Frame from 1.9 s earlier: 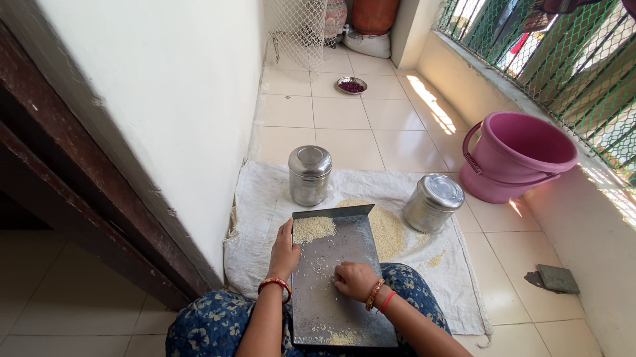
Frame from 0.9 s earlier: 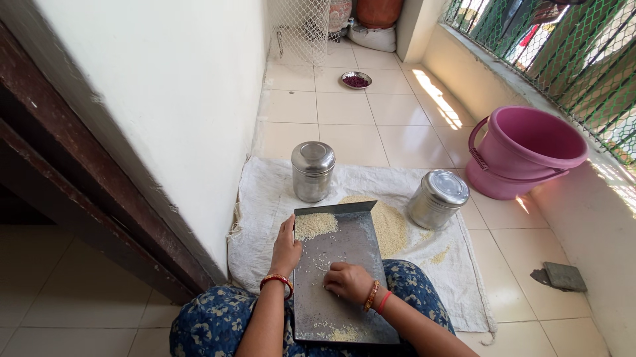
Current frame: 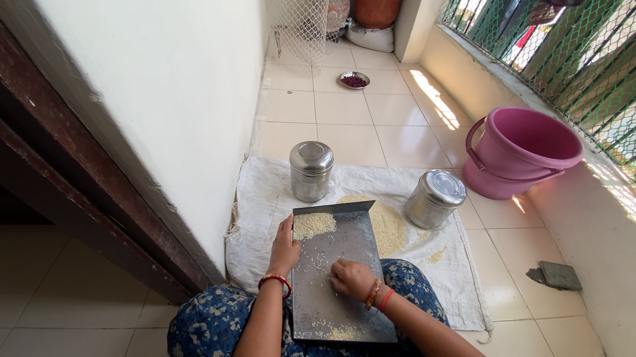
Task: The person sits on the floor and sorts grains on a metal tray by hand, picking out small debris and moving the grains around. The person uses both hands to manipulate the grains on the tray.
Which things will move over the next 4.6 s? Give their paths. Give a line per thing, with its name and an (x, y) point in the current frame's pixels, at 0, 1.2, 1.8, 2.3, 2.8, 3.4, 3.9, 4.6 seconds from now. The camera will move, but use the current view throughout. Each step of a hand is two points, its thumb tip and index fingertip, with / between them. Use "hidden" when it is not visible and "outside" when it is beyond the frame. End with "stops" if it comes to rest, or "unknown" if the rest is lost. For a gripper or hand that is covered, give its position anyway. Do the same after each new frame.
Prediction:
small pale grains: (321, 263) (323, 263) (319, 259) (322, 263) (320, 262) (319, 264) (315, 240) (316, 229)
right hand: (333, 279)/(336, 276) (342, 289)/(344, 286) (315, 285)/(318, 280) (372, 245)/(383, 219) (319, 293)/(327, 245) (343, 239)/(332, 264) (318, 229)/(311, 244) (333, 220)/(326, 220)

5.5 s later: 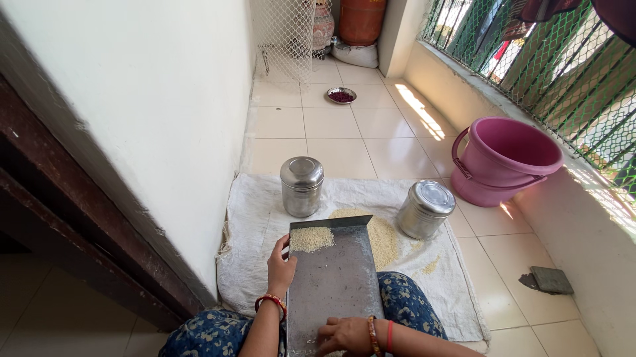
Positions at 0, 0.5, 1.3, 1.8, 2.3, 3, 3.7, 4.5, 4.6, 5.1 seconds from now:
small pale grains: (312, 240) (332, 342) (328, 282) (325, 272) stops
right hand: outside (358, 353)/(328, 336) (328, 285)/(327, 284) (334, 256)/(327, 252) (314, 265)/(316, 263) (343, 239)/(346, 236) (320, 260)/(322, 257) (322, 254)/(325, 253) (319, 259)/(322, 257) (317, 261)/(321, 258)

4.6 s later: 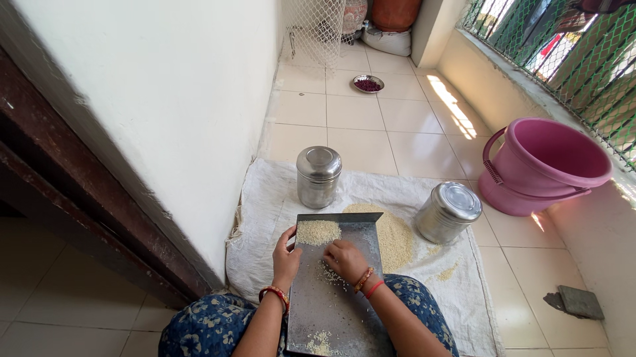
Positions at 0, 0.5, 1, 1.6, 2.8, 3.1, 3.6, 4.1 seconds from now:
right hand: (326, 257)/(330, 255) (325, 258)/(328, 256) (369, 230)/(369, 232) (318, 264)/(319, 260) (339, 245)/(343, 246) (381, 231)/(382, 230) (321, 267)/(324, 265) (384, 228)/(383, 225)

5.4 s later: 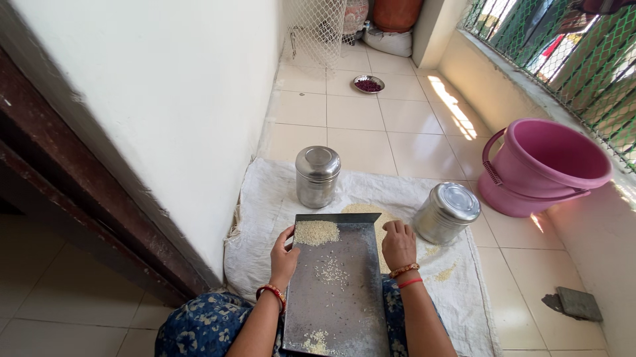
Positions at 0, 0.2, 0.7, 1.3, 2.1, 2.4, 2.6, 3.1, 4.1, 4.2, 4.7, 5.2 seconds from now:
right hand: (388, 234)/(385, 230) (356, 248)/(351, 249) (333, 259)/(335, 257) (335, 255)/(337, 253) (387, 229)/(385, 228) (348, 251)/(347, 250) (343, 253)/(337, 251) (337, 246)/(342, 248) (342, 263)/(342, 261) stops

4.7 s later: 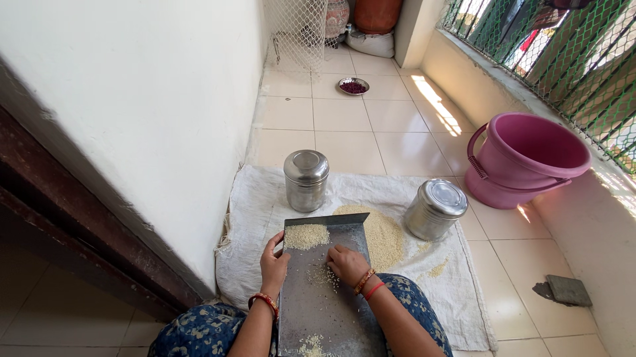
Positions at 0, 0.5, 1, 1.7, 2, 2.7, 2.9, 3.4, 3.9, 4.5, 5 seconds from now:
right hand: (330, 264)/(332, 260) (330, 267)/(332, 264) (365, 234)/(367, 235) (336, 261)/(339, 259) (330, 271)/(332, 268) (330, 266)/(333, 263) (331, 270)/(334, 268) (331, 262)/(334, 261) (334, 267)/(336, 265) (333, 267)/(335, 264) (340, 257)/(343, 257)

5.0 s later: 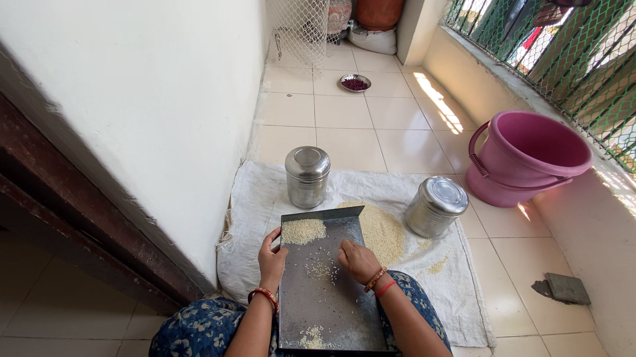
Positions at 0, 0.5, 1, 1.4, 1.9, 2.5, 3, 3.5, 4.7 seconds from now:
right hand: (341, 254)/(344, 254) (335, 279)/(340, 276) (361, 243)/(361, 238) (329, 276)/(333, 273) (330, 274)/(334, 272) (327, 275)/(327, 270) (327, 269)/(330, 267) (327, 276)/(331, 273) (324, 276)/(326, 272)

